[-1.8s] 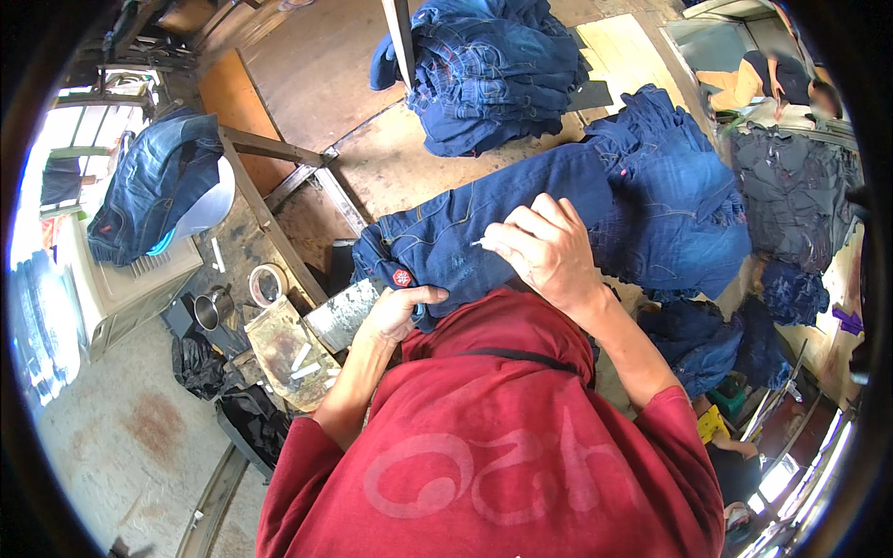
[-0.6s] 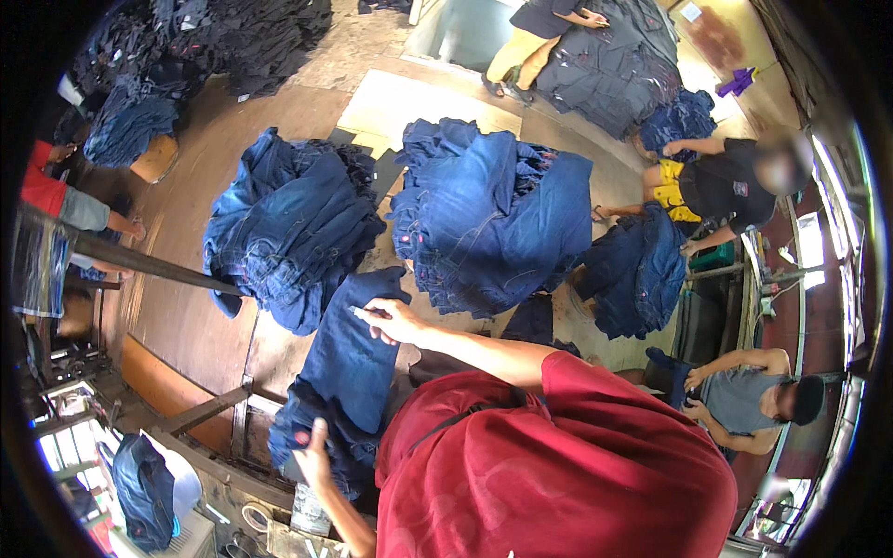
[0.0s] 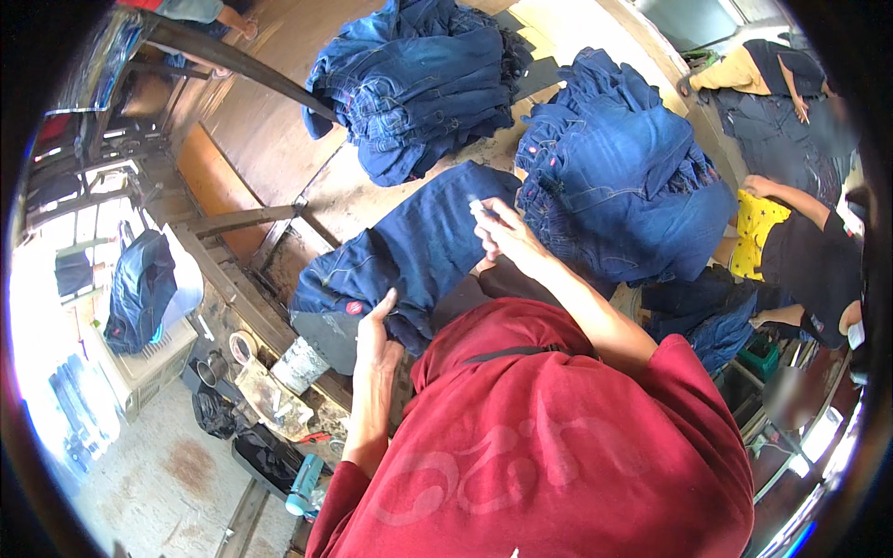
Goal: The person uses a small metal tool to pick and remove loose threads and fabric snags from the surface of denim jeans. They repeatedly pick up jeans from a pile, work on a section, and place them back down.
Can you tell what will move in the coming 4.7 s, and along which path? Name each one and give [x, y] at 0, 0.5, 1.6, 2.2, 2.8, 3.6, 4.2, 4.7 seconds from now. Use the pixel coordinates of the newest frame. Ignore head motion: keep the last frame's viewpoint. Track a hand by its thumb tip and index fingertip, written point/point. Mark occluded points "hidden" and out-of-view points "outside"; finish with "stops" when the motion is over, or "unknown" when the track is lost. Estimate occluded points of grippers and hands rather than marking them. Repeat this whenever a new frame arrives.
small metal tool: [484, 211] [449, 228] [455, 260] [495, 263] [450, 271] [519, 239] [584, 97] [484, 262]
blue denim jeans: [412, 251] [420, 242] [424, 238] [426, 240] [424, 237] [427, 241] [470, 190] [437, 210]
left hand: [394, 286]/[398, 279] [430, 278]/[415, 264] [443, 290]/[450, 273] [440, 273]/[451, 268] [444, 290]/[454, 284] [413, 302]/[410, 284] [447, 293]/[443, 275] [368, 232]/[379, 219]
right hand: [475, 217]/[473, 215] [450, 256]/[461, 233] [466, 282]/[468, 266] [499, 275]/[503, 269] [465, 285]/[470, 275] [515, 252]/[525, 245] [557, 96]/[570, 111] [469, 285]/[475, 255]

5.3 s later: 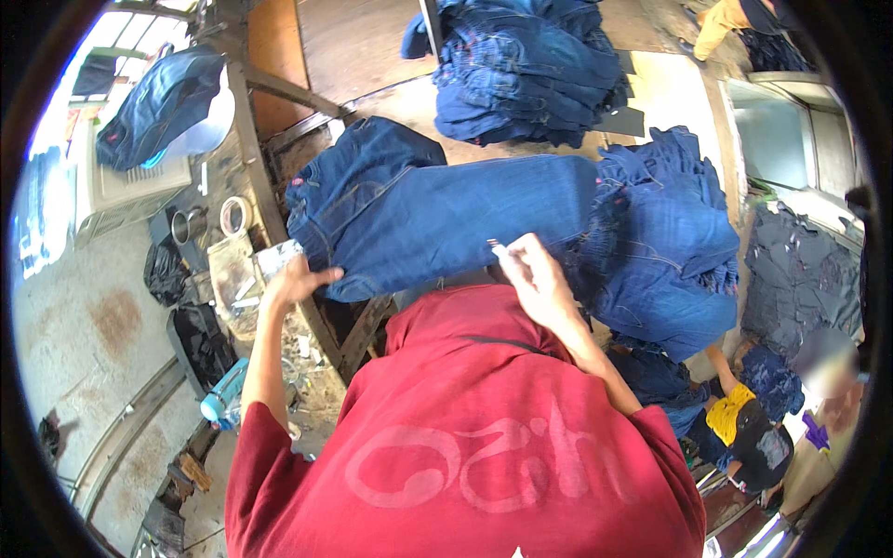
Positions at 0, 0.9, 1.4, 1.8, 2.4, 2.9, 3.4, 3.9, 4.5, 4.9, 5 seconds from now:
small metal tool: [498, 248] [433, 200] [440, 211] [445, 233] [446, 231] [446, 220] [447, 222] [457, 220] [474, 213] [479, 218] [460, 224]
blue denim jeans: [440, 220] [433, 206] [441, 211] [441, 210] [443, 213] [443, 213] [444, 214] [447, 210] [440, 204] stops
left hand: [339, 277]/[311, 251] [475, 144]/[443, 149] [470, 138]/[444, 150] [468, 135]/[445, 150] [468, 137]/[445, 152] [467, 136]/[444, 151] [469, 137]/[445, 150] [464, 137]/[444, 144] [410, 238]/[405, 229] [409, 247]/[401, 238] [409, 246]/[401, 238]
right hand: [503, 259]/[510, 253] [435, 213]/[432, 202] [444, 228]/[440, 217] [446, 241]/[442, 231] [447, 238]/[446, 230] [447, 231]/[446, 226] [448, 233]/[447, 227] [457, 227]/[464, 217] [466, 215]/[474, 217] [455, 218]/[462, 218] [439, 223]/[447, 227]

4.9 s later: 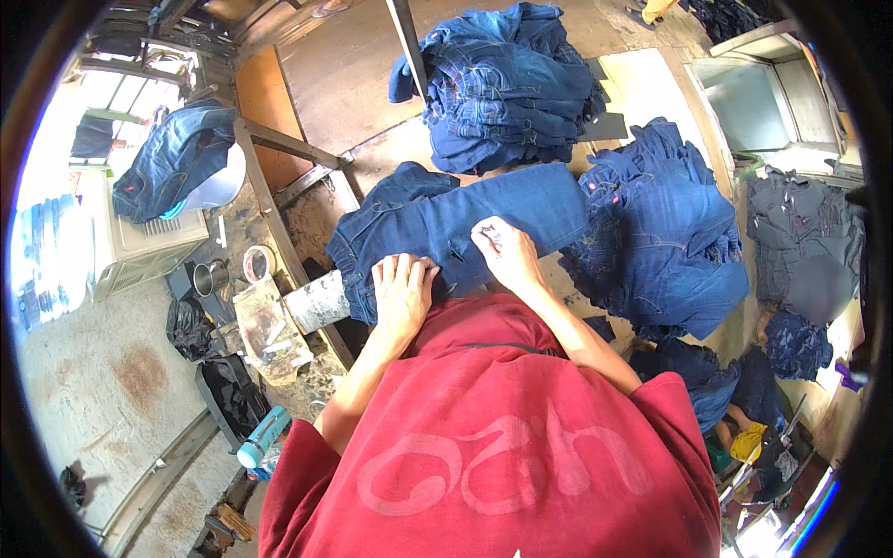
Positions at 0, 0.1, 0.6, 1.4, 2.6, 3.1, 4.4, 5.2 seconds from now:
small metal tool: [493, 236] [476, 244] [484, 244] [501, 244] [503, 246] [485, 249] [611, 204] hidden
blue denim jeans: [453, 227] [450, 223] [448, 220] [447, 229] [449, 226] [457, 220] [438, 235] [637, 87]
left hand: [433, 272]/[424, 265] [433, 271]/[424, 264] [467, 269]/[455, 245] [452, 282]/[456, 281] [461, 271]/[465, 273] [448, 296]/[450, 245] [374, 278]/[345, 281] [607, 36]/[614, 39]
right hand: [470, 239]/[476, 239] [457, 246]/[464, 250] [463, 246]/[466, 249] [484, 248]/[501, 255] [486, 248]/[502, 254] [490, 250]/[500, 254] [586, 197]/[598, 209] unknown

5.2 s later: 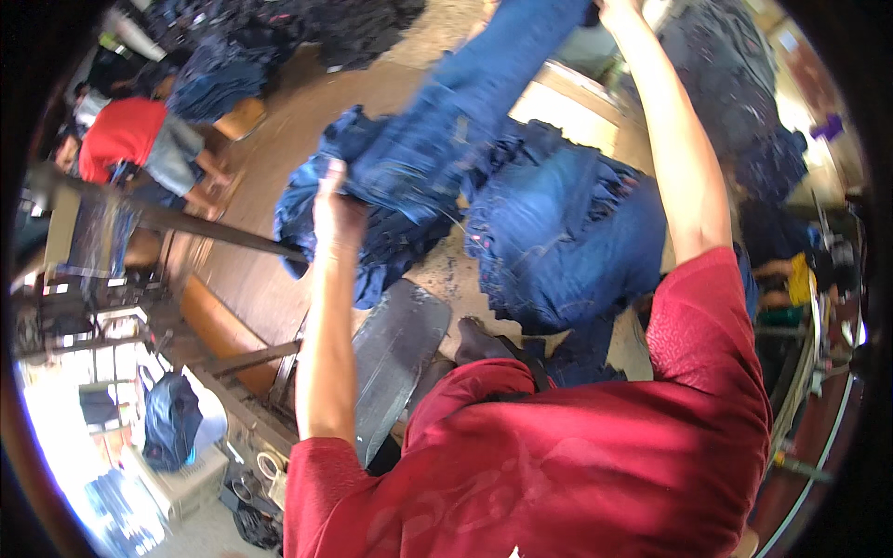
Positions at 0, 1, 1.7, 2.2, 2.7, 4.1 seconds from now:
small metal tool: hidden [511, 263] [442, 304] [447, 349] hidden [393, 214]
blue denim jeans: [453, 119] [358, 207] stops
blue denim jeans: [551, 223] [557, 218] [473, 237] [387, 367] [400, 345] [406, 331]
left hand: [332, 162]/[349, 148] [405, 492]/[545, 436] [385, 280]/[371, 274] [306, 441]/[296, 436] [390, 380]/[366, 361] [456, 320]/[435, 301]
right hand: outside [508, 278]/[517, 265] [438, 329]/[442, 302] [421, 363]/[431, 347] [482, 237]/[474, 253] [365, 242]/[379, 242]

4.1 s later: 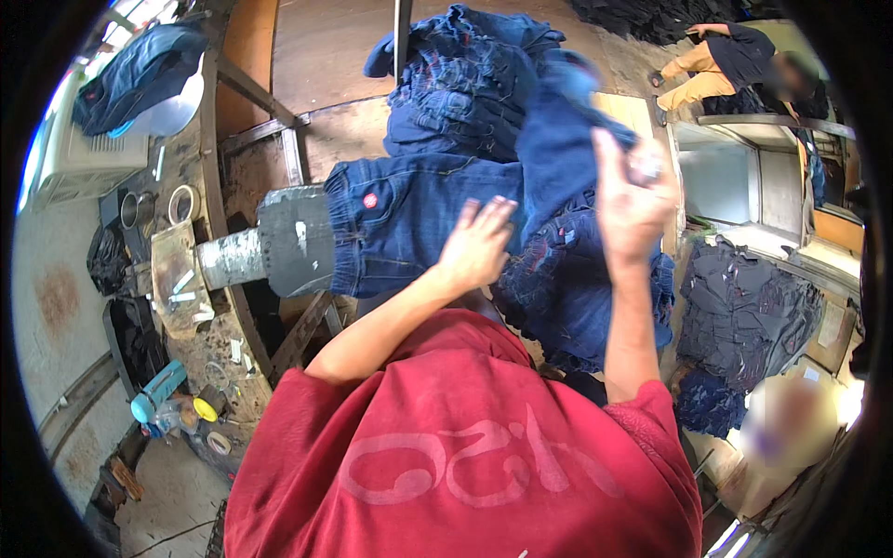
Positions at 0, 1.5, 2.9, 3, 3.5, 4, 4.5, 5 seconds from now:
small metal tool: [646, 170] [449, 211] [447, 223] [447, 209] [449, 209] [449, 209] [450, 213] [520, 247]
blue denim jeans: [453, 216] [403, 231] [410, 232] [410, 234] [409, 232] [409, 233] [410, 235] [402, 224]
left hand: [496, 253]/[499, 223] [484, 170]/[450, 173] [483, 168]/[456, 175] [483, 168]/[456, 175] [481, 170]/[456, 174] [480, 170]/[455, 172] [480, 169]/[452, 173] [377, 183]/[367, 174]
right hand: [592, 147]/[608, 164] [447, 219]/[450, 204] [446, 225]/[446, 221] [446, 217]/[447, 214] [448, 216]/[449, 214] [449, 214]/[451, 218] [449, 220]/[451, 222] [520, 230]/[517, 250]

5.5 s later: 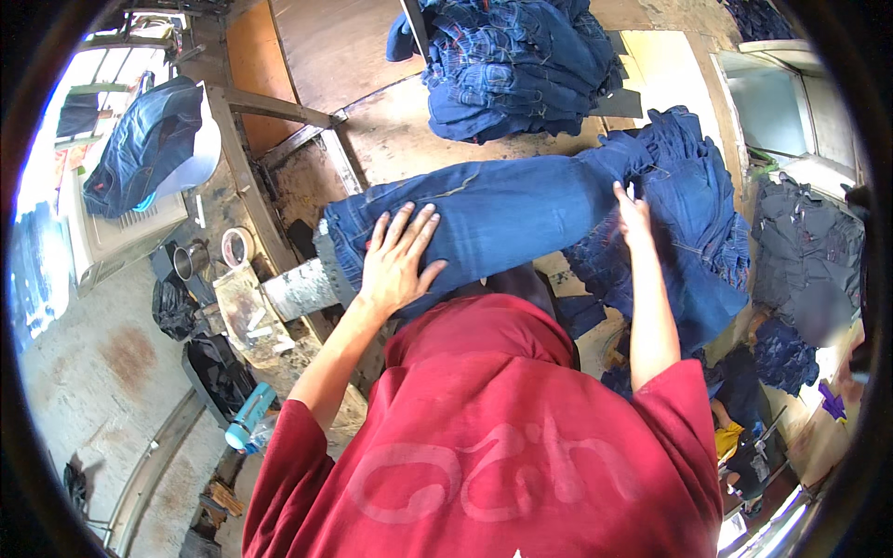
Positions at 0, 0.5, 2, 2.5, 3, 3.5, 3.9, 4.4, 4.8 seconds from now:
small metal tool: [629, 191] [433, 223] [439, 214] [442, 224] [443, 222] [444, 210] [439, 223] stops
blue denim jeans: [481, 220] [456, 224] stops
left hand: [442, 262]/[436, 217] [441, 202]/[427, 188] [441, 198]/[425, 193] [443, 196]/[424, 194] [443, 195]/[425, 190] [444, 194]/[423, 194] [445, 190]/[426, 188] stops
right hand: [618, 186]/[620, 206] [438, 236]/[437, 224] [439, 224]/[441, 226] [442, 229]/[445, 226] [441, 223]/[445, 222] [443, 216]/[446, 217] [439, 228]/[442, 227] stops

